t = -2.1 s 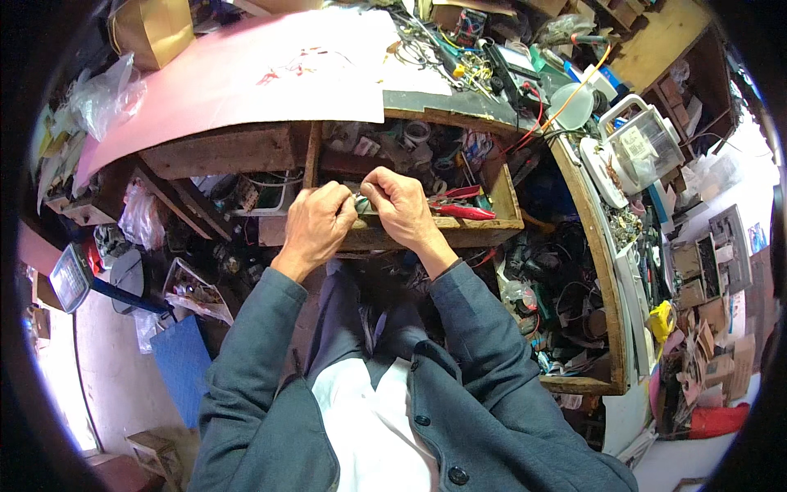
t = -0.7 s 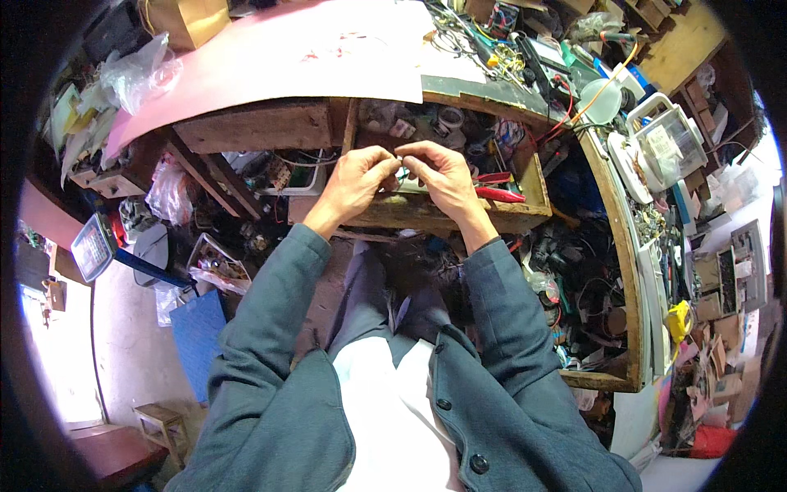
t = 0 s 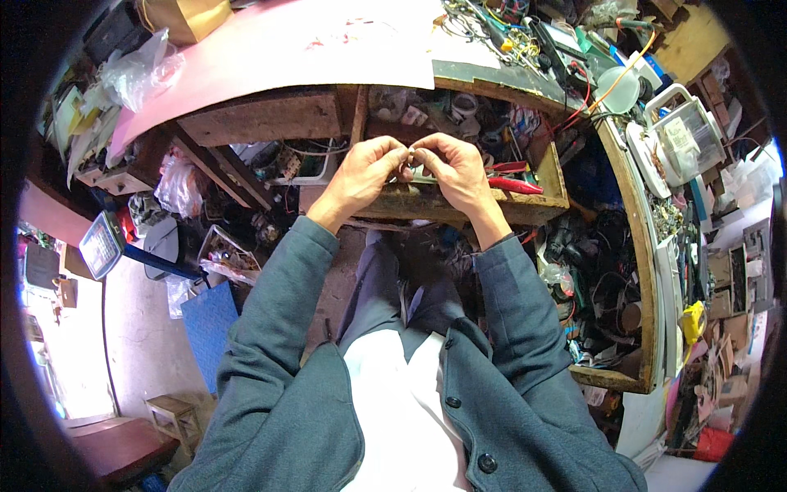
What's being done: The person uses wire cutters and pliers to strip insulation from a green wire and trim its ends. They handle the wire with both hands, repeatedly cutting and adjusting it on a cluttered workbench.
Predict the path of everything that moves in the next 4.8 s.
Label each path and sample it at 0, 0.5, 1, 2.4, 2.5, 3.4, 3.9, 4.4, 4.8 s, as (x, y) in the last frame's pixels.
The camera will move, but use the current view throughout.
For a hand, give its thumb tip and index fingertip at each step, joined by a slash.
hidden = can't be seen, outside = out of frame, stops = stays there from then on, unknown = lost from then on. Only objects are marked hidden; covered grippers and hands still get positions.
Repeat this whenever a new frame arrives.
short thin wire: (411, 150) (411, 151) (439, 130) (453, 117) (454, 118) (416, 164) (410, 171) (404, 182) (405, 186)
steel needle-nose pliers: hidden hidden hidden (414, 111) (418, 109) (403, 204) (385, 203) (380, 205) (378, 209)
left hand: (405, 152)/(410, 161) (405, 158)/(408, 164) (406, 166)/(400, 149) (417, 121)/(412, 114) (424, 112)/(432, 108) (409, 225)/(418, 205) (380, 229)/(379, 195) (360, 234)/(367, 189) (357, 237)/(366, 193)
right hand: (416, 153)/(413, 150) (419, 151)/(418, 149) (451, 131)/(446, 132) (456, 126)/(445, 133) (457, 127)/(445, 135) (427, 162)/(420, 165) (418, 171)/(416, 179) (407, 187)/(407, 192) (407, 194)/(407, 198)

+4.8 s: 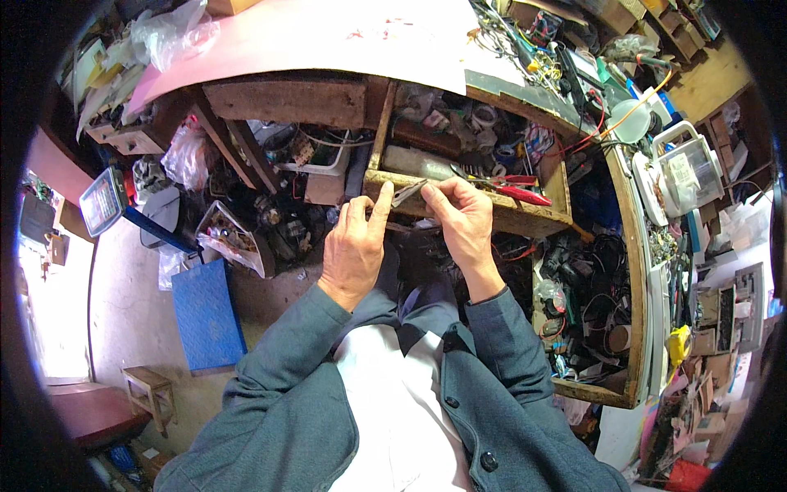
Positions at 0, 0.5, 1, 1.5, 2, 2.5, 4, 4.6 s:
short thin wire: (425, 182) (413, 190) (406, 188) (386, 180) (355, 185) (348, 187) (333, 199) (350, 211)
steel needle-nose pliers: (396, 200) (389, 204) (381, 205) (370, 205) (360, 211) (352, 217) (334, 231) (361, 253)
yellow-handled wire cutters: hidden hidden (468, 176) (484, 127) (412, 213) (388, 215) (377, 220) (383, 207)
left hand: (371, 225)/(388, 183) (368, 228)/(380, 198) (362, 228)/(366, 211) (373, 219)/(369, 215) (377, 224)/(376, 228) (372, 229)/(374, 231) (352, 242)/(355, 254) (364, 270)/(361, 262)
right hand: (426, 189)/(425, 194) (417, 197)/(415, 199) (461, 174)/(468, 168) (495, 107)/(482, 111) (415, 218)/(421, 190) (386, 232)/(399, 223) (372, 236)/(379, 236) (377, 215)/(394, 212)

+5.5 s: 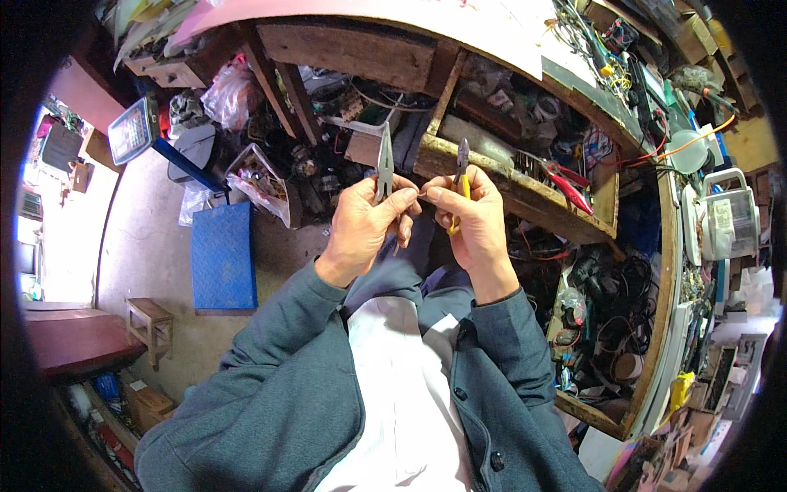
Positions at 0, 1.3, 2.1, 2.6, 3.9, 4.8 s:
short thin wire: (421, 194) (437, 172) (438, 189) (434, 187) (383, 189) (398, 194)
steel needle-nose pliers: (384, 172) (409, 214) (416, 212) (405, 201) (359, 217) (377, 216)
yellow-handled wire cutters: (461, 180) (477, 183) (463, 197) (454, 208) (408, 194) (417, 198)
left hand: (410, 190)/(413, 190) (419, 235)/(434, 209) (419, 237)/(428, 204) (385, 221)/(394, 195) (366, 233)/(366, 220) (370, 238)/(378, 201)
right hand: (433, 189)/(454, 189) (451, 180)/(473, 194) (441, 196)/(464, 210) (463, 214)/(469, 206) (392, 211)/(412, 211) (411, 204)/(434, 204)

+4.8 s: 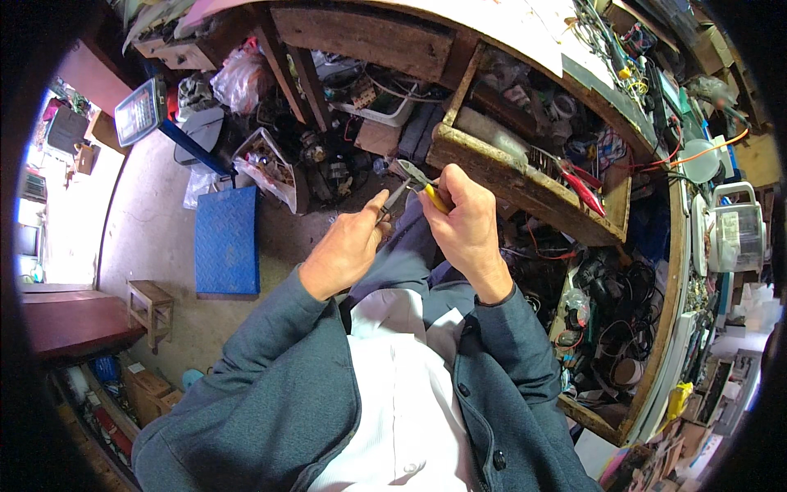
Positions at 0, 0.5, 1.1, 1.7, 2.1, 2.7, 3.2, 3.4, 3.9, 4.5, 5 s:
short thin wire: (409, 183) (410, 181) (414, 178) (413, 177) (403, 178) (399, 171) (399, 172) (401, 173) (407, 171) (412, 165) (409, 163)
yellow-handled wire cutters: (429, 188) (434, 185) (452, 174) (439, 179) (431, 188) (421, 194) (422, 195) (422, 196) (425, 200) (422, 195) (419, 195)
left hand: (379, 227)/(389, 190) (389, 227)/(390, 213) (408, 223)/(414, 220) (406, 222)/(408, 229) (400, 217)/(405, 228) (399, 218)/(407, 230) (402, 223)/(405, 237) (403, 226)/(404, 240) (406, 222)/(411, 239) (400, 206)/(412, 232) (397, 206)/(408, 239)
right hand: (424, 195)/(447, 196) (427, 194)/(447, 194) (430, 177)/(439, 188) (416, 193)/(436, 197) (433, 213)/(444, 203) (427, 214)/(438, 203) (432, 214)/(440, 208) (429, 215)/(439, 213) (418, 222)/(432, 224) (408, 219)/(414, 211) (407, 220)/(417, 220)

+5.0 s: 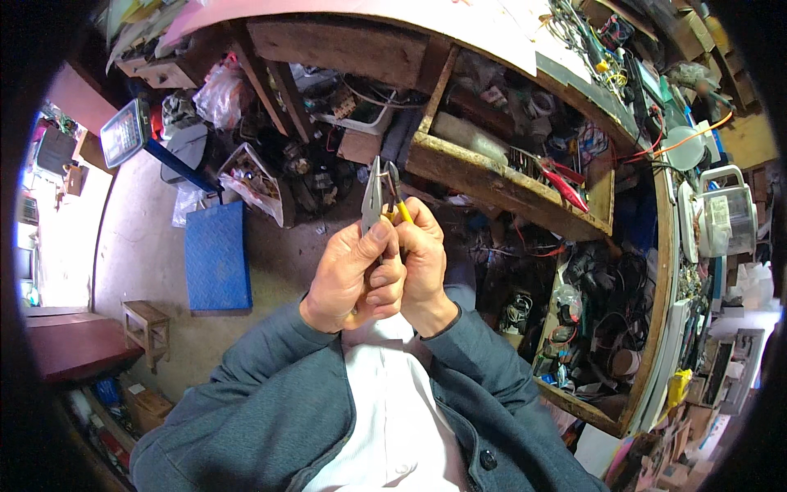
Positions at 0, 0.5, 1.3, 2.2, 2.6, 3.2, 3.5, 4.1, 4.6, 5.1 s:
short thin wire: (384, 173) (344, 154) (315, 116) (290, 120) (372, 192) (392, 161) (401, 164) (418, 165) (419, 197) (412, 194)
steel needle-nose pliers: (371, 204) (334, 187) (314, 156) (292, 162) (325, 162) (367, 190) (376, 199) (391, 209) (388, 156) (373, 157)
yellow-handled wire cutters: (397, 204) (405, 189) (387, 208) (402, 191) (414, 184) (450, 158) (445, 162) (465, 163) (455, 184) (457, 168)
left hand: (374, 217)/(388, 249) (346, 198)/(364, 231) (349, 174)/(351, 177) (333, 174)/(332, 173) (361, 182)/(362, 184) (382, 208)/(390, 233) (390, 220)/(391, 248) (401, 230)/(418, 236) (411, 200)/(413, 196) (400, 192)/(399, 192)
right hand: (388, 230)/(397, 229) (384, 216)/(393, 210) (374, 233)/(375, 227) (377, 204)/(392, 207) (382, 197)/(404, 205) (411, 162)/(431, 172) (408, 166)/(429, 176) (429, 166)/(452, 182) (427, 197)/(448, 204) (420, 193)/(426, 180)

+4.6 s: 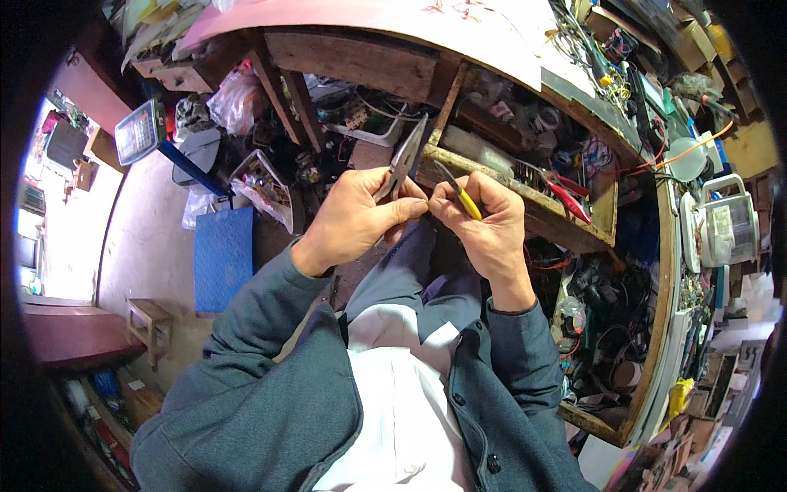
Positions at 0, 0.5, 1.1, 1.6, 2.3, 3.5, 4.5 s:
short thin wire: (428, 205) (422, 203) (413, 197) (415, 214) hidden hidden hidden
steel needle-nose pliers: (400, 166) (385, 167) (384, 172) (393, 200) (383, 190) (394, 200) (392, 189)
yellow-handled wire cutters: (462, 194) (465, 179) (464, 182) (444, 183) (436, 200) (418, 211) (438, 201)
left hand: (421, 209)/(422, 205) (410, 201)/(409, 200) (402, 202)/(399, 202) (408, 213)/(406, 210) (406, 215)/(404, 219) (410, 220)/(408, 229) (407, 212)/(406, 222)
right hand: (435, 206)/(455, 213) (430, 202)/(435, 190) (426, 201)/(439, 199) (424, 205)/(438, 203) (420, 210)/(433, 214) (419, 219)/(431, 218) (422, 211)/(438, 211)

